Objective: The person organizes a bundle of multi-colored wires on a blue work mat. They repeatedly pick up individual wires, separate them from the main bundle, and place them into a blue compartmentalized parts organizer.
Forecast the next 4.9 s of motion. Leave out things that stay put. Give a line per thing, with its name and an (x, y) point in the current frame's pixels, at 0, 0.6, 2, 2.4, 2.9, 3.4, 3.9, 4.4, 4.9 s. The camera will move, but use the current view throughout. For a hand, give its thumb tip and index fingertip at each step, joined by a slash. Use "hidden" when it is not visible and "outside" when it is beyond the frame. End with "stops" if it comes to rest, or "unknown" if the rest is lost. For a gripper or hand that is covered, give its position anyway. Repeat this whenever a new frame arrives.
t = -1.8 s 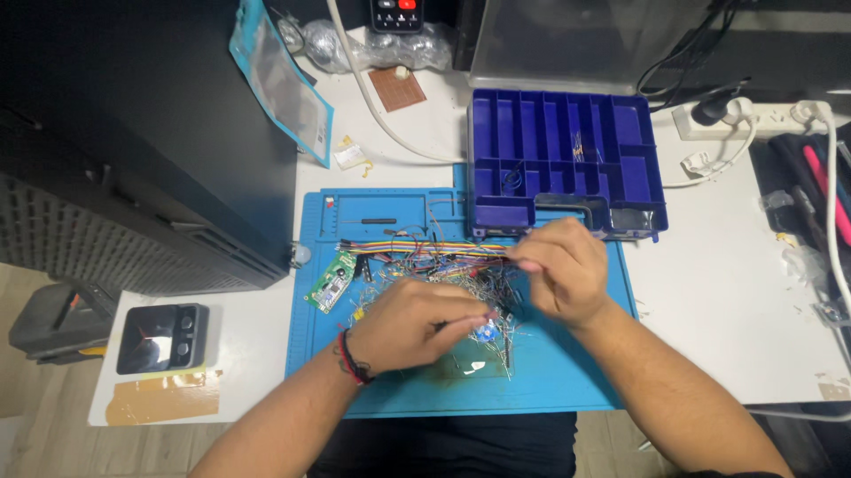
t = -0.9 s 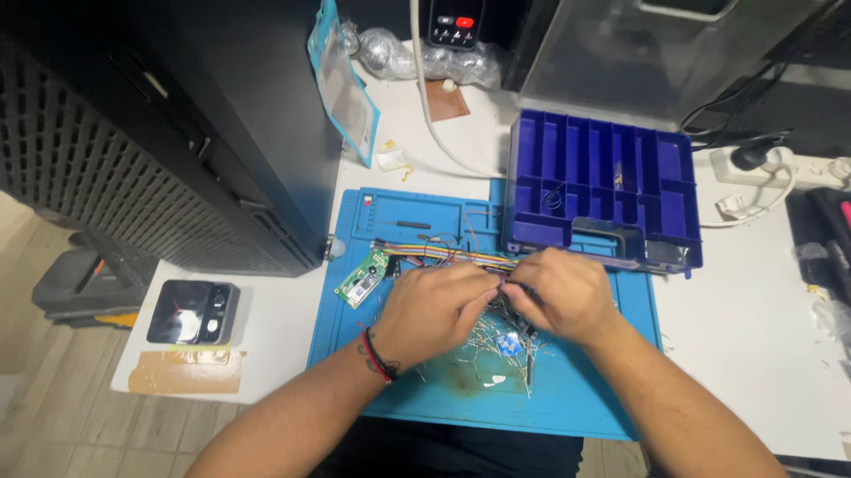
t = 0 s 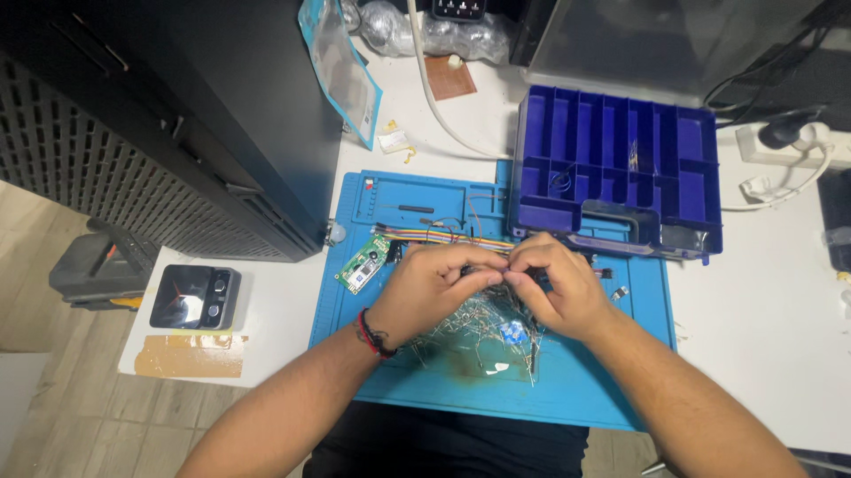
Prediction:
purple jumper wire: (505, 271) (506, 264) (501, 254) (500, 254) (502, 257) (504, 256) (502, 254) (495, 247) (559, 186)
left hand: (494, 275)/(505, 259) (491, 274)/(505, 265) (485, 259)/(494, 253) (485, 257)/(496, 249) (484, 258)/(497, 247) (490, 261)/(502, 248) (488, 259)/(499, 250) (488, 255)/(493, 233) (469, 238)/(477, 232)
right hand: (509, 274)/(512, 271) (514, 265)/(520, 264) (505, 258)/(507, 238) (508, 253)/(499, 252) (501, 270)/(508, 254) (512, 251)/(513, 249) (509, 253)/(511, 253) (506, 250)/(506, 236) (567, 182)/(572, 173)

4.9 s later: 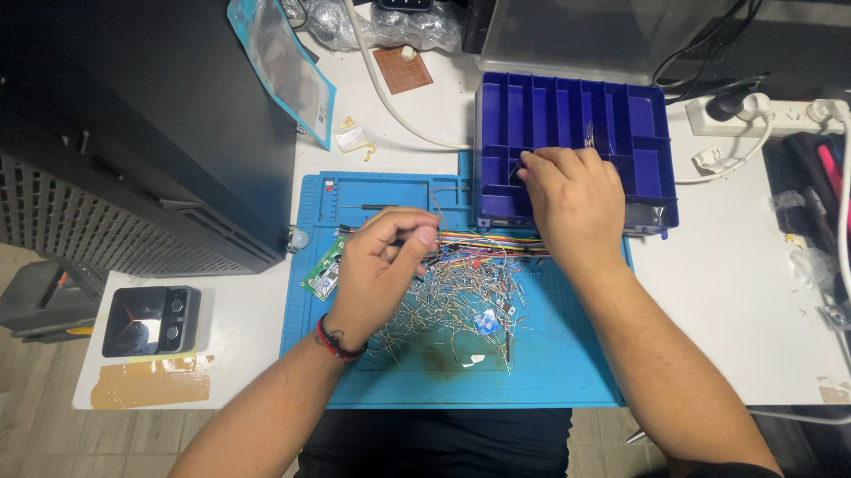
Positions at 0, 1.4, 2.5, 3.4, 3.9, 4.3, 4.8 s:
orange jumper wire: (436, 202) (430, 217) (388, 173) (444, 213) (497, 255) (499, 240) (524, 245)
left hand: (428, 233)/(437, 226) (401, 215)/(412, 209) (400, 215)/(406, 193) (422, 229)/(432, 215) (460, 273)/(469, 248) (426, 290)/(446, 256) (449, 346)/(455, 340)
right hand: (524, 167)/(528, 157) (492, 201)/(518, 172) (475, 231)/(473, 206) (466, 234)/(466, 188) (506, 232)/(499, 214) (516, 211)/(511, 201) (518, 203)/(516, 197)

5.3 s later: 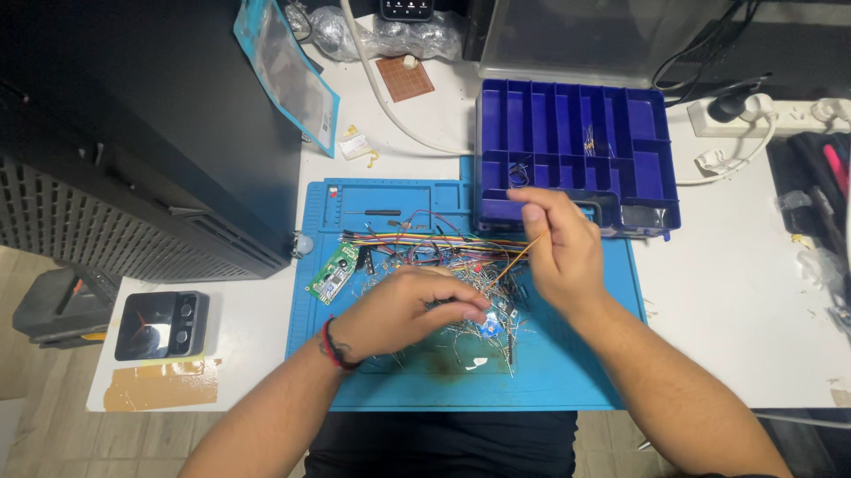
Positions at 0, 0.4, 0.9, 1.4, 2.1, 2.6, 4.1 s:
orange jumper wire: (515, 262) (460, 273) (453, 305) (489, 264) (460, 250) stops
left hand: (478, 314)/(488, 307) (391, 307)/(402, 295) (425, 245)/(437, 228) (474, 315)/(492, 315) (452, 260)/(470, 243) (447, 267)/(467, 262) (452, 257)/(463, 252)
right hand: (533, 204)/(509, 192) (459, 291)/(475, 266) (452, 346)/(457, 326) (506, 235)/(494, 241) (467, 257)/(464, 251) (459, 262)/(471, 254) (472, 249)/(476, 247)

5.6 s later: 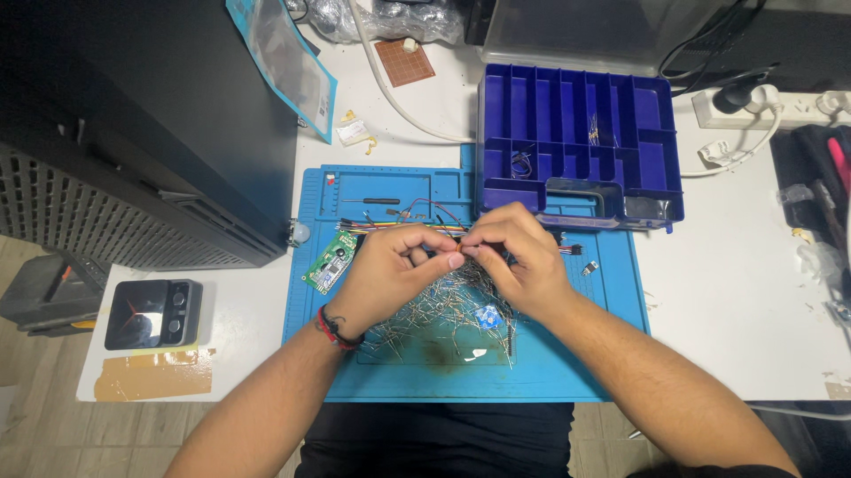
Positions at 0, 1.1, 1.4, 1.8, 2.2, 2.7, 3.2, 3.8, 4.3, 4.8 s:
orange jumper wire: (460, 244) (454, 240) (460, 243) (459, 235) (461, 238) (461, 230) (522, 159) (518, 164) stops
left hand: (455, 259)/(456, 244) (444, 245)/(452, 237) (448, 246)/(457, 232) (449, 247)/(457, 226) (452, 251)/(462, 229) (450, 246)/(456, 213) (430, 233)/(437, 226) (376, 298)/(370, 274) (351, 318)/(341, 290) (364, 289)/(362, 284)
right hand: (469, 242)/(466, 240) (455, 249)/(455, 237) (454, 256)/(465, 247) (462, 247)/(471, 232) (468, 236)/(466, 231) (477, 232)/(470, 225) (533, 156)/(533, 150) (526, 175)/(530, 165) (436, 277)/(433, 271) (428, 276)/(420, 261)

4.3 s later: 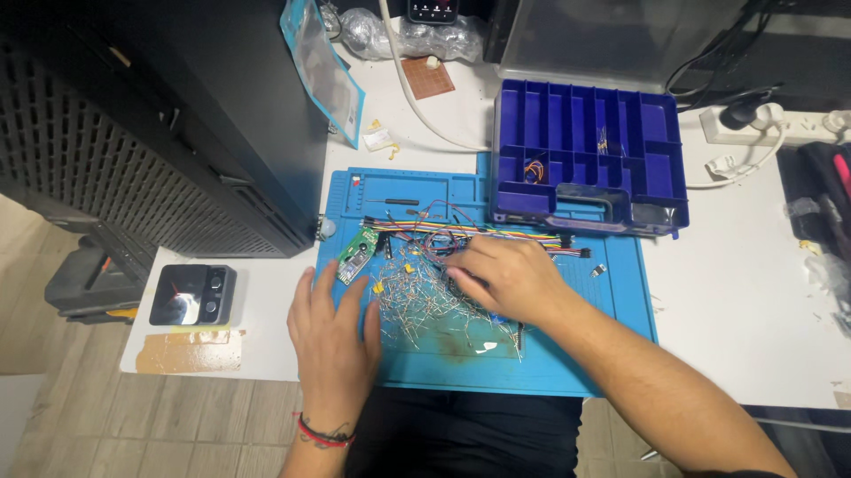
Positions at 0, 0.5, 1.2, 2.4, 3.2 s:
small yellow component with leads: (408, 268) (405, 255) (458, 258) (468, 259) (466, 264)
left hand: (372, 305)/(365, 279) (386, 279)/(384, 275) (412, 264)/(412, 250) (421, 274)/(425, 268) (441, 285)/(440, 270)

